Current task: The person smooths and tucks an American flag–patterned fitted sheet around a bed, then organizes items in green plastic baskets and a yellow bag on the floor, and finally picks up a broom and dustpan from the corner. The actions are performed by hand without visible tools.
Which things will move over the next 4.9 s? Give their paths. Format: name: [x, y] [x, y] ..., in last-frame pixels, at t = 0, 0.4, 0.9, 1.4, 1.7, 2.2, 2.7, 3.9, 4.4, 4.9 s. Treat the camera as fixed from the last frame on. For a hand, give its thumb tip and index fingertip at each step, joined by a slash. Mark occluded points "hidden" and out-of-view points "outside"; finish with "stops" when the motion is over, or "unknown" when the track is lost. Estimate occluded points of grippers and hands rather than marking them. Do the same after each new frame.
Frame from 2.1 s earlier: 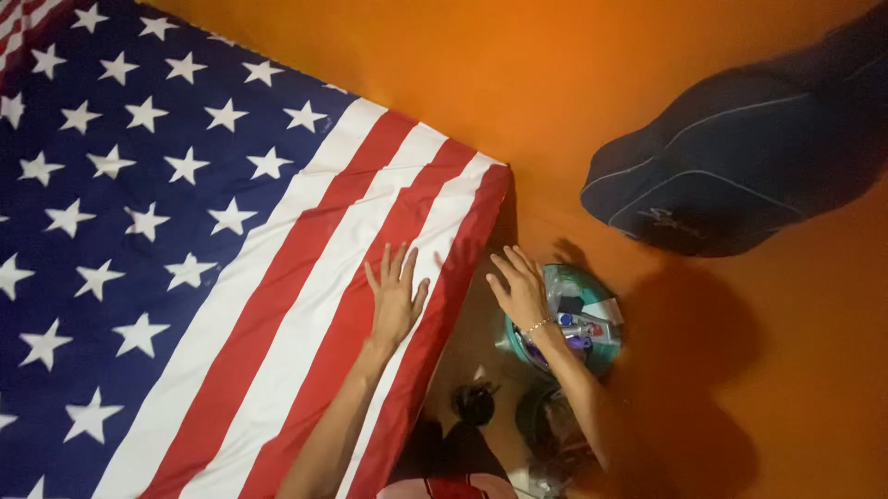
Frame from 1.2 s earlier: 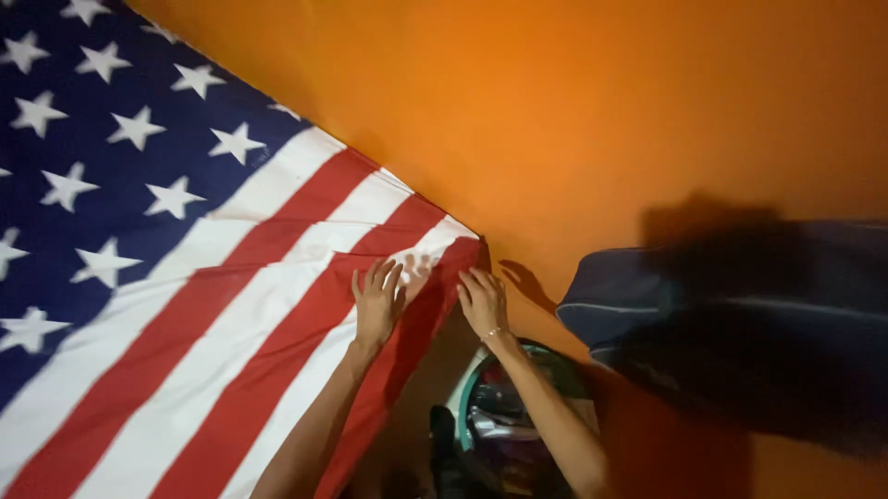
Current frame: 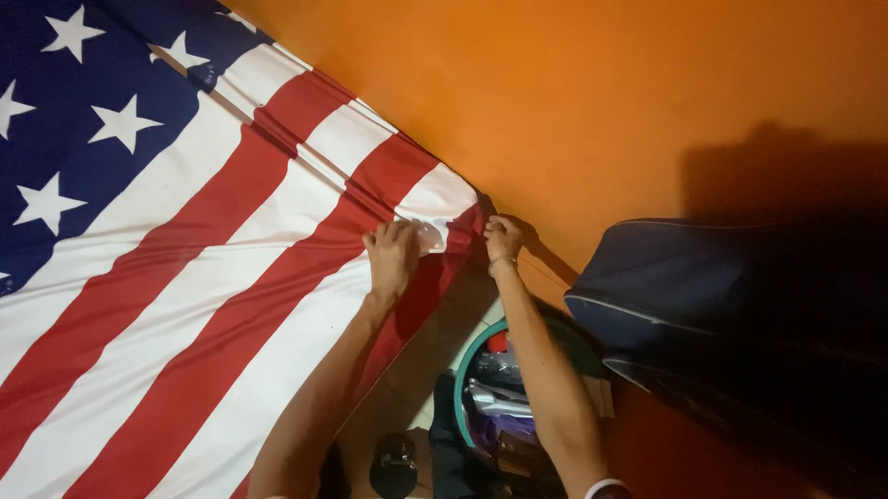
American flag fitted sheet: [187, 243] [207, 250] [204, 256] [200, 267] [200, 270] [209, 266] [216, 266] [221, 285] [258, 272] [270, 251]
left hand: [418, 238]/[418, 231] [422, 222]/[421, 218] [426, 203]/[425, 199] [411, 248]/[406, 243] [434, 251]/[429, 241] [437, 238]/[437, 232] [439, 261]/[440, 254] [424, 218]/[420, 219] [422, 261]/[427, 257] [436, 274]/[444, 249]
right hand: [493, 224]/[488, 218] [476, 232]/[480, 234] [462, 251]/[467, 244] [466, 245]/[461, 249] [456, 234]/[457, 240] [463, 235]/[462, 234] [474, 237]/[475, 241] [488, 283]/[486, 284] [485, 288]/[490, 289] [519, 318]/[520, 319]

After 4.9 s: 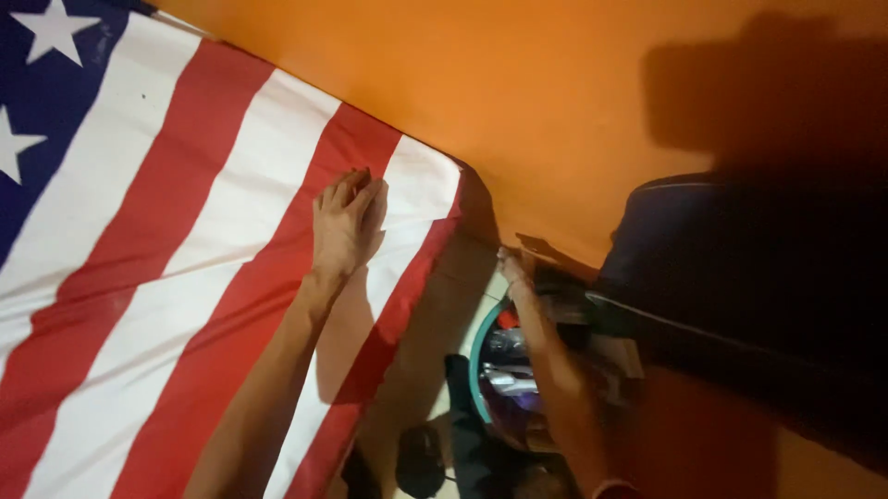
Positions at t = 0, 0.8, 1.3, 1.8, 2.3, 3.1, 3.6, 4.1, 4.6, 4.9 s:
American flag fitted sheet: [187, 236] [185, 203] [185, 187] [173, 206] [193, 217] [156, 265] [169, 267] [69, 305] outside outside
left hand: [381, 218]/[381, 185] [386, 146]/[389, 146] [397, 131]/[396, 134] [396, 191]/[402, 164] [411, 167]/[415, 158] [373, 174]/[364, 154] [379, 200]/[371, 172] [316, 294]/[302, 250] [246, 377]/[234, 343] [237, 389]/[224, 355]
right hand: [500, 245]/[502, 246] [462, 191]/[472, 186] [461, 192]/[470, 190] [519, 255]/[522, 253] [464, 215]/[466, 212] [477, 222]/[475, 228] [468, 243]/[468, 254] [429, 258]/[432, 253] [375, 274]/[385, 278] [372, 284]/[371, 285]

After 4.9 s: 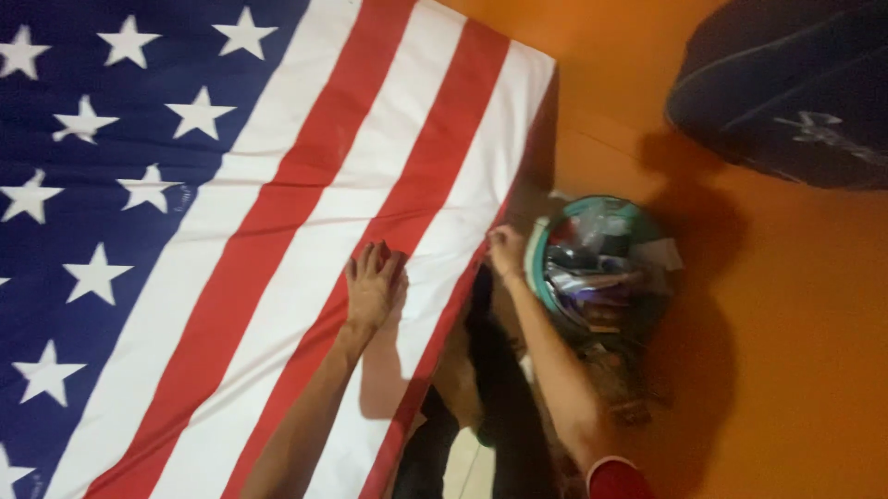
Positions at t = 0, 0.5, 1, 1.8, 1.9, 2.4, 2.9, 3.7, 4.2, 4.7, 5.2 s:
American flag fitted sheet: [236, 215] [235, 247] [222, 278] [167, 372] [155, 381] [81, 417] [69, 391] outside outside outside outside
left hand: [405, 283]/[400, 255] [404, 302]/[399, 271] [397, 334]/[390, 297] [341, 408]/[340, 402] [340, 407]/[339, 405] [290, 493]/[288, 476] outside outside outside outside outside
right hand: [495, 232]/[492, 234] [475, 284]/[476, 288] [454, 321]/[456, 324] [410, 376]/[421, 378] [412, 383]/[417, 386] [349, 479]/[348, 467] [304, 476]/[300, 474] outside outside outside outside

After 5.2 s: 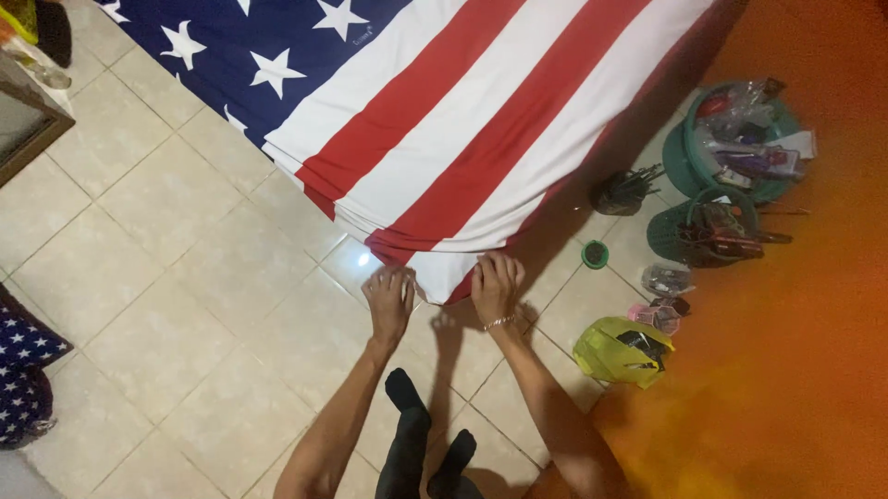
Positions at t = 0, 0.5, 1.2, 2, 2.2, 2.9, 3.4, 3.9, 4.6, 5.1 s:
American flag fitted sheet: [409, 90] [404, 124] [417, 222] [387, 158] [391, 133] [395, 153] [381, 154] [397, 221] [379, 206] [390, 151]
left hand: [411, 280]/[411, 274] [423, 318]/[420, 315] [454, 295]/[448, 293] [423, 283]/[426, 283] [424, 273]/[427, 274] [424, 276]/[425, 271] [424, 277]/[424, 272] [451, 309]/[449, 308] [440, 308]/[443, 308] [425, 272]/[423, 268]
right hand: [475, 267]/[475, 258] [434, 317]/[438, 305] [464, 283]/[463, 286] [488, 257]/[487, 254] [484, 243]/[484, 235] [478, 258]/[479, 253] [483, 269]/[483, 263] [452, 304]/[464, 305] [452, 300]/[456, 305] [479, 265]/[476, 259]

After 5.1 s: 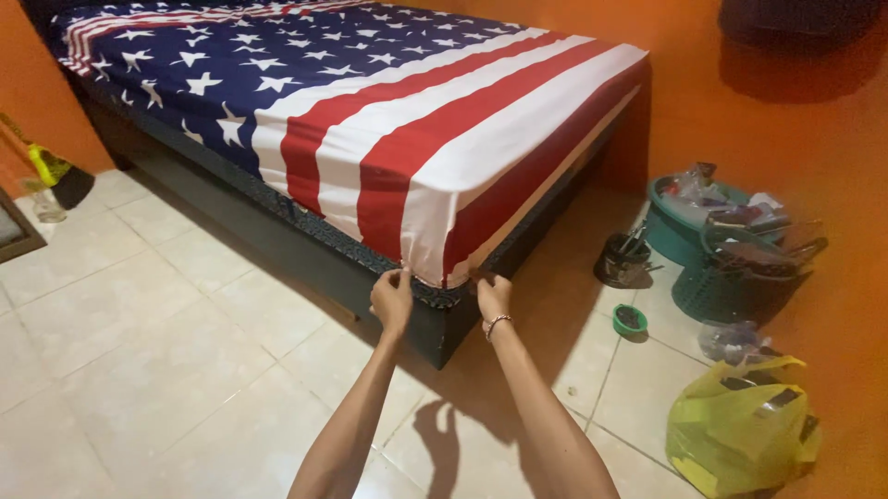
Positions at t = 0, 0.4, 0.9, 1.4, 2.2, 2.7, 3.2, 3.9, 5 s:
American flag fitted sheet: [361, 94] [357, 93] [373, 100] [379, 59] [358, 71] stops
left hand: [407, 268]/[404, 274] [403, 264]/[402, 267] [398, 263]/[395, 264] [328, 240]/[322, 230] outside outside outside outside [115, 9]/[126, 2]
right hand: [475, 276]/[469, 273] [475, 276]/[474, 278] [466, 280]/[465, 280] [401, 260]/[398, 259] outside outside outside outside outside

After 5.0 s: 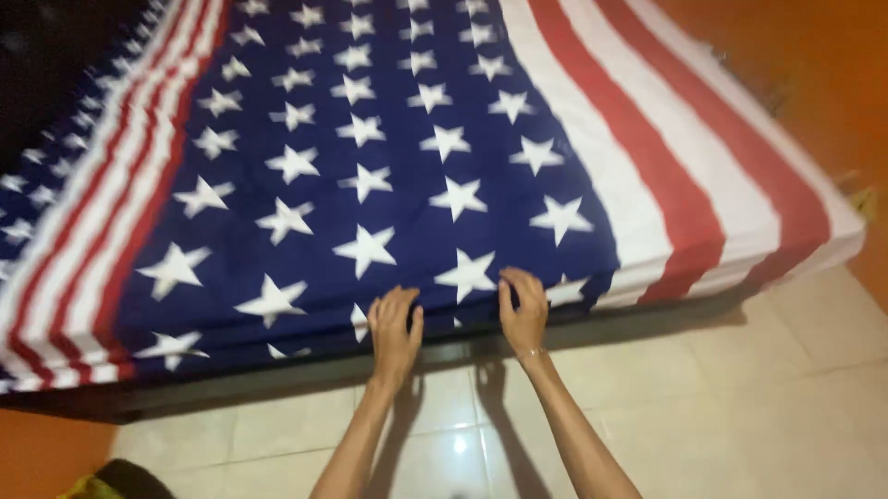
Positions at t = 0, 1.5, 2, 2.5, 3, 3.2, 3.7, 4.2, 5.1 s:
American flag fitted sheet: [416, 166] [446, 124] [440, 131] [388, 164] [385, 186] [382, 178] [362, 179] [348, 175] [319, 173]
left hand: [421, 311]/[419, 296] [434, 321]/[440, 321] [428, 338]/[432, 335] [345, 343]/[344, 333] [325, 343]/[330, 341] [327, 344]/[330, 340] [236, 360]/[236, 351] [154, 350]/[153, 345] [98, 376]/[97, 369]
right hand: [504, 283]/[500, 277] [509, 316]/[503, 311] [501, 324]/[498, 322] [431, 336]/[427, 331] [388, 337]/[391, 341] [383, 335]/[386, 337] [308, 349]/[305, 347] [247, 348]/[252, 349] [117, 380]/[125, 377]

